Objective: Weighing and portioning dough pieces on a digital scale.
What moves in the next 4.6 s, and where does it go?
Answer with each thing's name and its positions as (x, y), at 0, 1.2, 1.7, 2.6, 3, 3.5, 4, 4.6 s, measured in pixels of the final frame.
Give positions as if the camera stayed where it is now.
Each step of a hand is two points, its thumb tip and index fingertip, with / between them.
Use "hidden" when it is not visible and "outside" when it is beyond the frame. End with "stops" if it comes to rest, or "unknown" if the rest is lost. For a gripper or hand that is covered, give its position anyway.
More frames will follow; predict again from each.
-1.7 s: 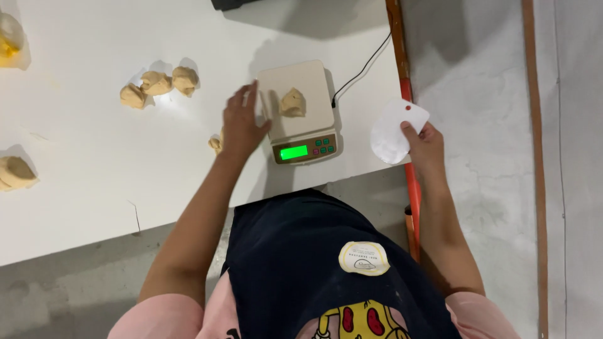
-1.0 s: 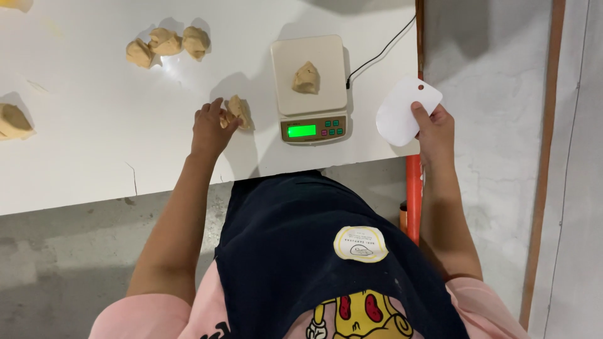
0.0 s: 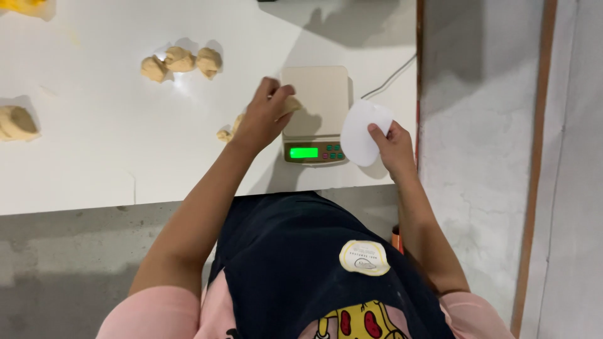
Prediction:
white plastic dough scraper: (365, 132) hidden (292, 135) (414, 141) (422, 130) (424, 132) (400, 134) (363, 125)
dough portion: (288, 106) hidden (203, 113) (315, 98) (315, 98) (312, 94) (228, 88) (113, 53)
dough portion: (18, 123) (18, 123) (18, 123) (18, 123) (18, 123) (18, 123) (18, 123) (50, 117)
left hand: (289, 114)/(293, 97) (240, 141)/(236, 129) (213, 119)/(203, 107) (289, 120)/(294, 64) (250, 107)/(240, 58) (296, 115)/(304, 64) (253, 97)/(242, 77) (121, 123)/(86, 89)
right hand: (371, 126)/(371, 122) (243, 123)/(247, 125) (292, 125)/(305, 130) (424, 134)/(421, 132) (431, 123)/(428, 120) (434, 126)/(434, 123) (408, 127)/(411, 125) (370, 116)/(374, 116)

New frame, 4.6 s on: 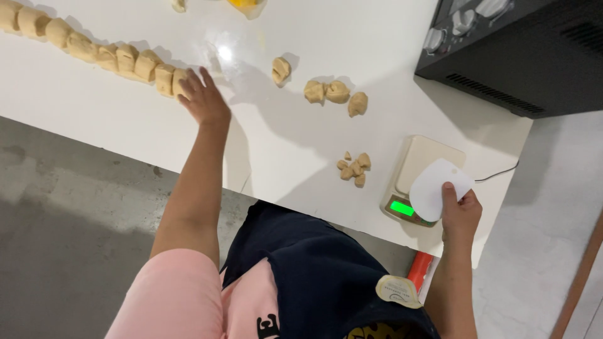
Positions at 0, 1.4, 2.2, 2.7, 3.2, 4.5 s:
white plastic dough scraper: (437, 188) (473, 220) (485, 213) (473, 207) (396, 171) (311, 145)
dough portion: (182, 84) (422, 159) (398, 146) (404, 150) (287, 135) (274, 144)
left hand: (215, 103)/(202, 65) (410, 154)/(410, 140) (389, 132)/(407, 117) (390, 149)/(409, 143) (280, 155)/(279, 135) (269, 152)/(265, 141)
right hand: (449, 184)/(449, 184) (488, 219)/(483, 216) (497, 210)/(494, 205) (484, 204)/(482, 201) (404, 163)/(402, 162) (312, 142)/(318, 140)

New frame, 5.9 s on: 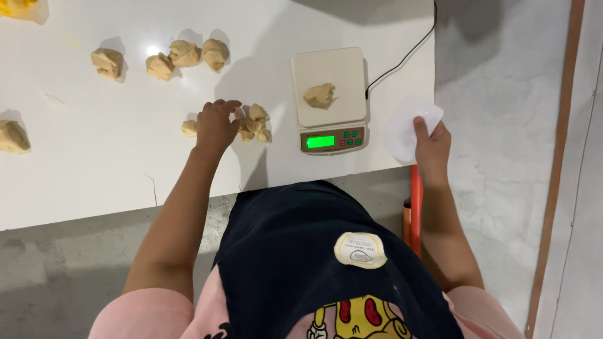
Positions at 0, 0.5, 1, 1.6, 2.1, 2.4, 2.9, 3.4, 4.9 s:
white plastic dough scraper: (411, 127) (413, 117) (410, 121) (405, 115) (406, 117) (408, 119) (414, 115) stops
left hand: (237, 123)/(239, 107) (242, 104)/(238, 100) (316, 96)/(321, 71) (234, 128)/(234, 121) (287, 107)/(279, 100) (323, 91)/(320, 73) (314, 99)/(323, 82) (311, 84)/(317, 49) (243, 116)/(247, 106)
right hand: (419, 118)/(417, 114) (422, 104)/(418, 99) (420, 110)/(416, 108) (415, 104)/(411, 101) (415, 106)/(411, 107) (419, 107)/(415, 105) (423, 105)/(420, 101) stops

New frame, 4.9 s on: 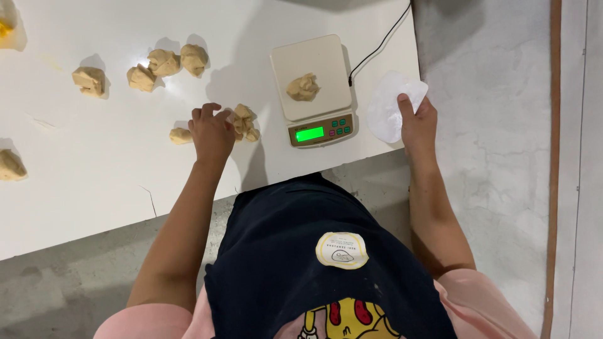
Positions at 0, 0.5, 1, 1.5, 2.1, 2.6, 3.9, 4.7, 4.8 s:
white plastic dough scraper: (395, 106) (400, 111) (387, 102) (341, 102) (337, 106) (335, 102) (284, 140) (335, 105) (349, 107)
dough portion: (302, 89) (310, 86) (203, 106) hidden hidden (73, 83) outside stops
dough portion: (11, 165) (11, 165) (11, 165) (11, 165) (11, 165) (11, 165) (11, 165) (42, 150) (64, 142)
small dough offcut: (180, 136) (180, 136) (180, 136) (180, 136) (180, 136) (180, 136) (236, 164) (142, 170) (142, 170)
left hand: (226, 126)/(229, 116) (310, 102)/(314, 76) (205, 82)/(222, 83) (163, 78)/(139, 76) (160, 79)/(133, 67) (137, 86)/(124, 77) (277, 153)/(272, 136) (121, 135)/(123, 139) (155, 126)/(154, 122)
right hand: (402, 94)/(400, 91) (407, 100)/(409, 93) (396, 90)/(396, 83) (344, 90)/(349, 88) (340, 95)/(345, 92) (339, 94)/(344, 90) (288, 142)/(279, 133) (333, 107)/(335, 92) (348, 107)/(351, 94)

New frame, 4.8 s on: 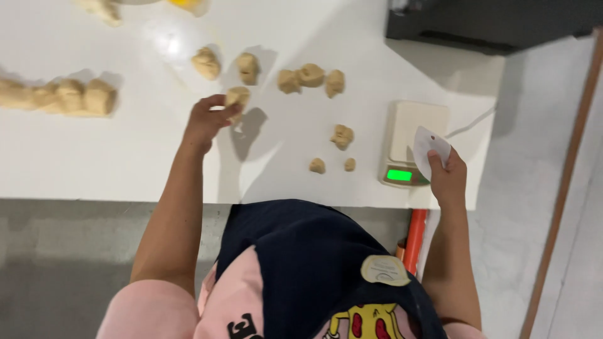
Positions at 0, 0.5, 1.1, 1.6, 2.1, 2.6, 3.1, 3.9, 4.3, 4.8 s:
white plastic dough scraper: (430, 152) (442, 160) (444, 143) (440, 144) (436, 148) (365, 122) (360, 122) (438, 125) (458, 136) (429, 133)
dough portion: (236, 101) (425, 127) (440, 123) stops
left hand: (239, 107)/(234, 103) (379, 129)/(374, 120) (282, 137)/(281, 124) (287, 137)/(280, 119) (349, 124)/(346, 113) (345, 117)/(342, 114) (339, 119)/(337, 117) (272, 137)/(272, 134) (312, 120)/(313, 113) (346, 123)/(345, 109)
right hand: (432, 151)/(433, 141) (446, 157)/(446, 147) (448, 140)/(446, 131) (444, 139)/(442, 129) (444, 137)/(441, 132) (367, 116)/(370, 109) (364, 115)/(367, 108) (446, 115)/(446, 110) (466, 128)/(464, 121) (438, 122)/(433, 119)

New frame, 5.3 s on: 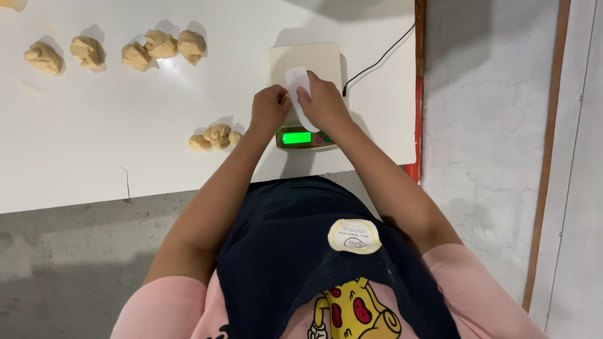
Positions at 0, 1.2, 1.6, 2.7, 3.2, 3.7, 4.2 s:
white plastic dough scraper: (301, 97) (408, 91) (412, 101) (311, 99) (400, 92) (405, 100) (391, 104)
dough portion: (299, 98) (299, 98) (299, 98) (299, 98) (299, 98) (299, 98) (153, 70)
left hand: (287, 97)/(284, 97) (220, 139)/(218, 138) (273, 110)/(269, 102) (248, 101)/(248, 103) (224, 137)/(218, 133) (291, 116)/(288, 77) (224, 69)/(210, 56)
right hand: (299, 90)/(306, 73) (414, 79)/(415, 73) (416, 89)/(415, 83) (310, 91)/(316, 83) (404, 80)/(405, 73) (409, 88)/(411, 82) (394, 91)/(398, 84)

